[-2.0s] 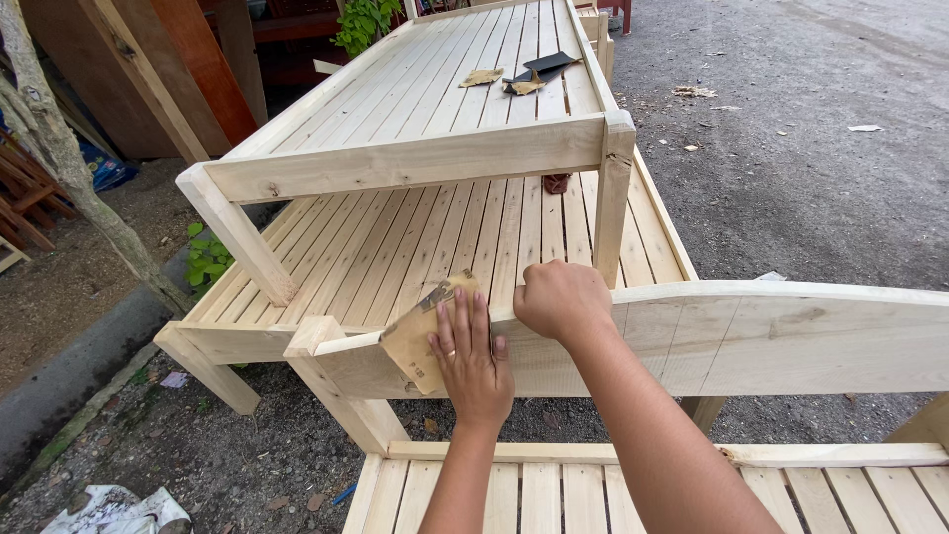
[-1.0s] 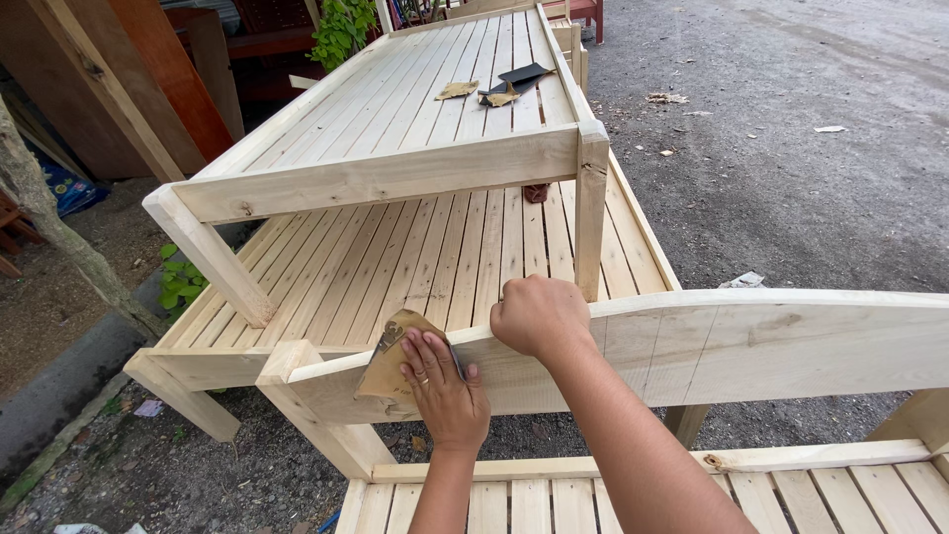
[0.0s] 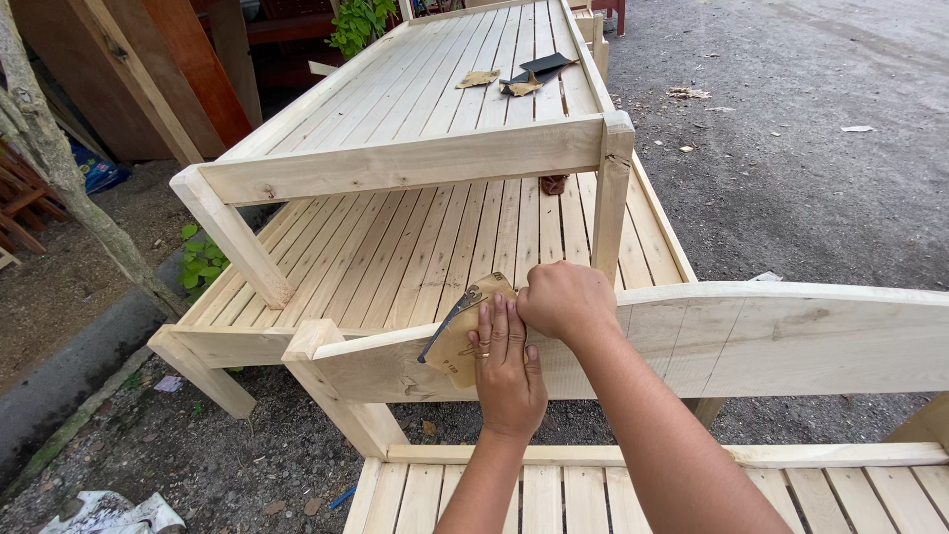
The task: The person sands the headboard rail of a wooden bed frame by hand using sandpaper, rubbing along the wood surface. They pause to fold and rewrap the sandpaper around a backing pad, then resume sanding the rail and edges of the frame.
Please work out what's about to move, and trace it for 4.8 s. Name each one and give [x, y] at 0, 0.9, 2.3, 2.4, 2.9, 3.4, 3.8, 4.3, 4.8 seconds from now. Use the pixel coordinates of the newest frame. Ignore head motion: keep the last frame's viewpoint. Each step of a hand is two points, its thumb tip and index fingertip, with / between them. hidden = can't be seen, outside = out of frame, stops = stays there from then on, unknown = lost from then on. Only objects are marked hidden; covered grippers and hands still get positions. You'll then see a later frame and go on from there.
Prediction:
worn tan-backed sandpaper sheet: [467, 329] [323, 379] [339, 360] [344, 350] [381, 343] [392, 346] [399, 345] [416, 343] [404, 346]
left hand: [523, 349]/[511, 308] [373, 353]/[353, 323] [393, 339]/[394, 322] [395, 321]/[396, 315] [433, 316]/[435, 310] [450, 331]/[451, 315] [451, 325]/[452, 308] [470, 338]/[468, 315] [459, 336]/[455, 314]
right hand: [528, 294]/[542, 303] [539, 293]/[547, 305] [493, 300]/[502, 307] [496, 302]/[502, 309] [493, 303]/[495, 305] [490, 304]/[493, 304] [494, 299]/[495, 301] [494, 302]/[495, 301] [486, 301]/[487, 302]

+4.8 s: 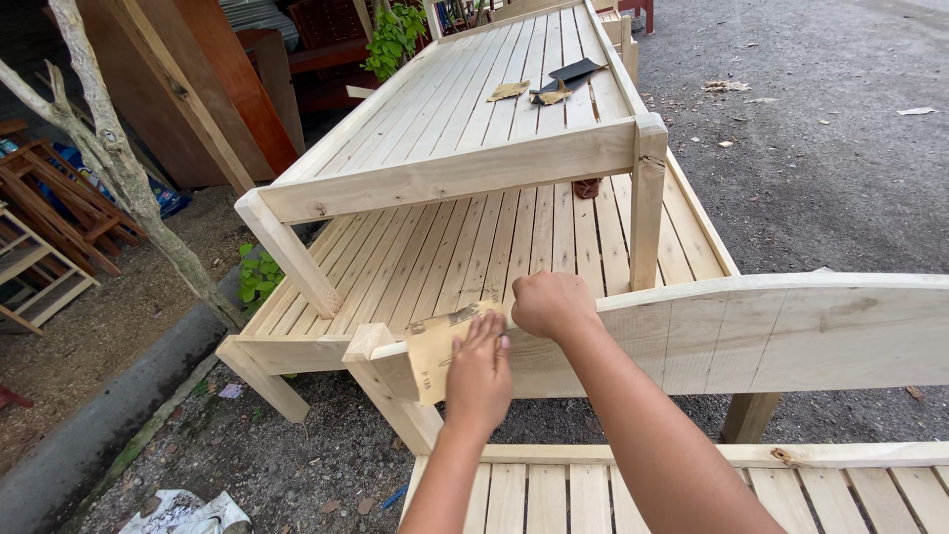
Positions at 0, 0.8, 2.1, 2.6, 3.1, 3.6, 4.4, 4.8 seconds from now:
worn tan-backed sandpaper sheet: [449, 349] [406, 360] [370, 375] [656, 332] [768, 284] [616, 323] [672, 315] [655, 469]
left hand: [502, 338]/[497, 318] [454, 348]/[456, 329] [421, 347]/[416, 326] [587, 274]/[604, 280] [518, 282]/[516, 279] [510, 307]/[509, 291] [579, 389]/[569, 350] outside
right hand: [526, 304]/[527, 305] [536, 301]/[521, 276] [686, 264]/[663, 251] [763, 252]/[699, 223] [676, 277]/[654, 215] [565, 334]/[553, 285] [607, 320]/[594, 281] [608, 466]/[588, 428]

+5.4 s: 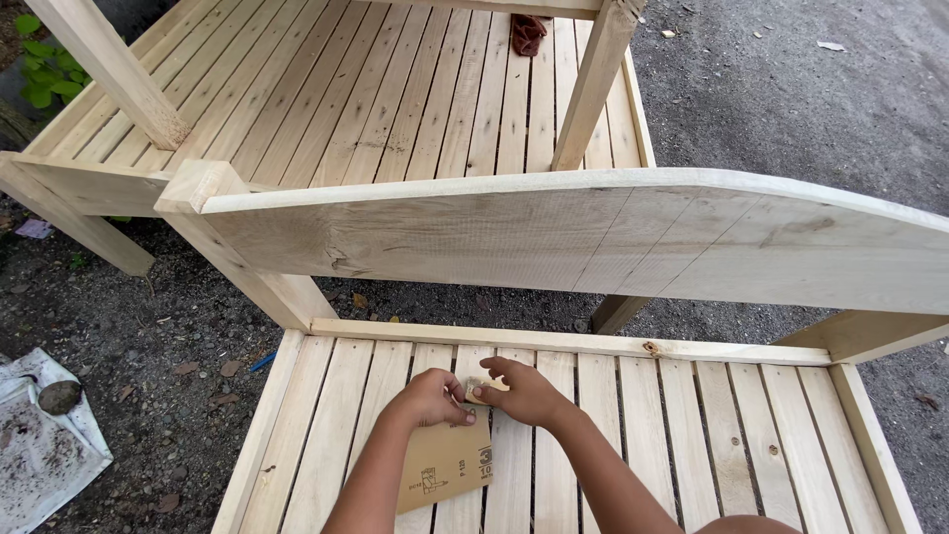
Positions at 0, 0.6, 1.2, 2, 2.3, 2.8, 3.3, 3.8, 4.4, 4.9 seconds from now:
worn tan-backed sandpaper sheet: [476, 392] [510, 471] stops
fresh P120 sandpaper sheet: [443, 458] [551, 402] hidden outside outside outside outside outside outside outside
left hand: [472, 426]/[459, 403] [501, 306]/[466, 280] [453, 393]/[463, 276] [500, 338]/[478, 313] [500, 338]/[487, 317] [502, 333]/[496, 316] [504, 329]/[500, 318] [500, 318]/[501, 322] [480, 315]/[477, 354] [468, 316]/[482, 356]
right hand: [473, 392]/[481, 363] [531, 327]/[526, 310] [494, 469]/[508, 350] [521, 362]/[524, 358] [524, 363]/[527, 361] [530, 360]/[534, 362] [532, 360]/[541, 370] [530, 352]/[531, 371] [545, 354]/[555, 366] [553, 347]/[557, 362]

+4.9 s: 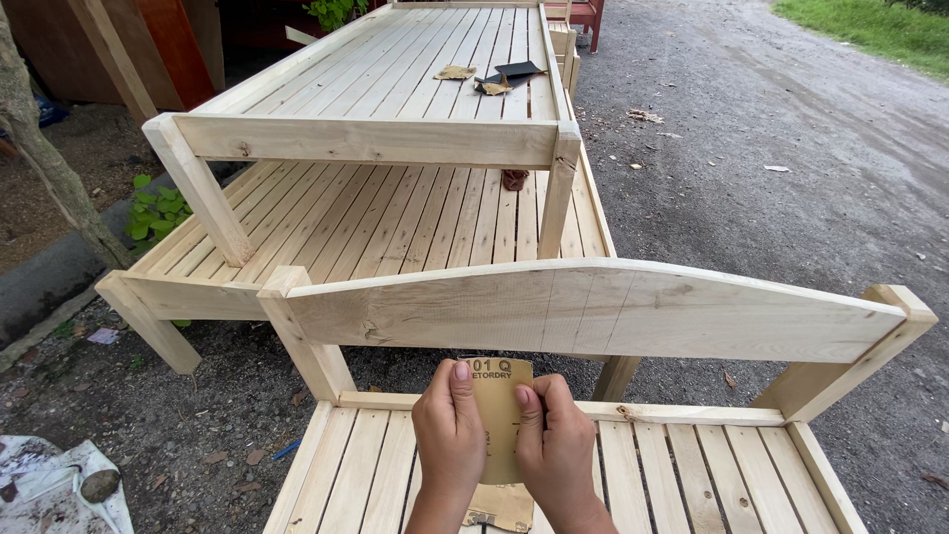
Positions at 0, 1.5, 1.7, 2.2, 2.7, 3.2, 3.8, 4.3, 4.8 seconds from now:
fresh P120 sandpaper sheet: [497, 418] [520, 388] [534, 379] [520, 388] [502, 401] [502, 413] [505, 410] [510, 407] [516, 393]
left hand: [459, 362]/[472, 398] [486, 359]/[482, 395] [488, 367]/[485, 403] [475, 348]/[478, 372] [468, 346]/[471, 371] [466, 348]/[465, 371] [469, 365]/[466, 397] [473, 378]/[469, 412] [476, 379]/[476, 414]
right hand: [522, 387]/[527, 401] [551, 362]/[551, 381] [565, 352]/[563, 378] [547, 358]/[546, 381] [528, 370]/[530, 384] [529, 379]/[531, 393] [534, 376]/[532, 391] [536, 375]/[534, 391] [548, 363]/[539, 380]

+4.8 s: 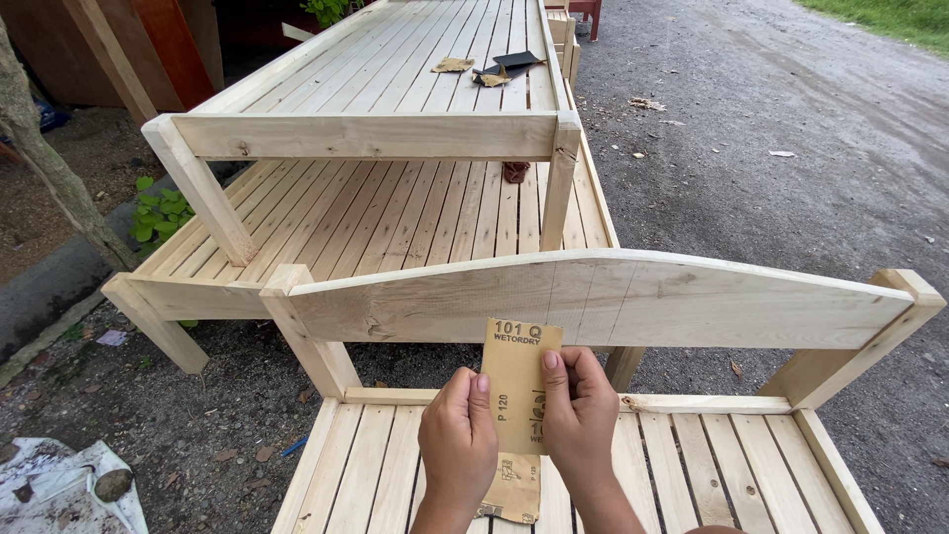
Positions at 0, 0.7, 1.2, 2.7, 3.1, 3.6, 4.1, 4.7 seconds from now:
fresh P120 sandpaper sheet: [519, 386] [521, 358] [529, 350] [519, 438] [526, 439] [501, 440] [507, 420] [512, 427]
left hand: [479, 373]/[480, 407] [483, 376]/[479, 404] [492, 383]/[490, 418] [515, 378]/[500, 357] [562, 453]/[497, 370] [483, 384]/[493, 383] [497, 395]/[495, 374] [493, 378]/[488, 374]
right hand: [551, 355]/[543, 373] [546, 355]/[538, 369] [555, 347]/[547, 361] [505, 390]/[504, 353] [528, 406]/[522, 353] [523, 406]/[512, 355] [517, 388]/[512, 366] [507, 383]/[508, 383]

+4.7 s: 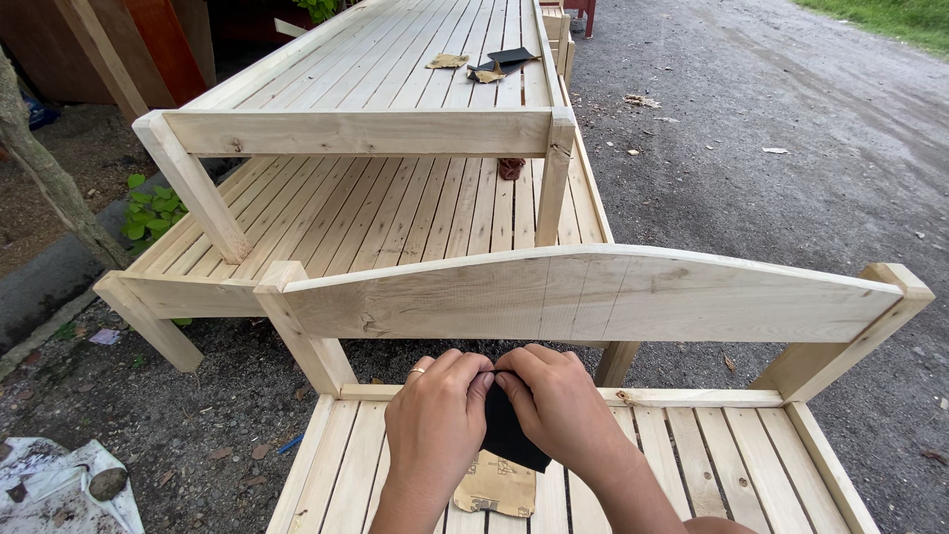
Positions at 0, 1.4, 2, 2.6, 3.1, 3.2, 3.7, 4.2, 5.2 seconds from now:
fresh P120 sandpaper sheet: [507, 421] [501, 404] [504, 399] [498, 395] [506, 396] [505, 395] [505, 405] [503, 399] [500, 388]
left hand: [488, 374]/[483, 370] [465, 345]/[470, 347] [479, 360]/[476, 348] [471, 345]/[487, 344] [486, 351]/[487, 344] [484, 351]/[484, 343] [489, 363]/[489, 356] [490, 355]/[489, 355] [469, 339]/[466, 343]
right hand: [502, 378]/[503, 378] [538, 332]/[531, 348] [545, 337]/[542, 345] [533, 335]/[531, 352] [530, 341]/[529, 345] [528, 341]/[528, 346] [512, 373]/[516, 344] [498, 374]/[511, 365] [535, 325]/[521, 345]

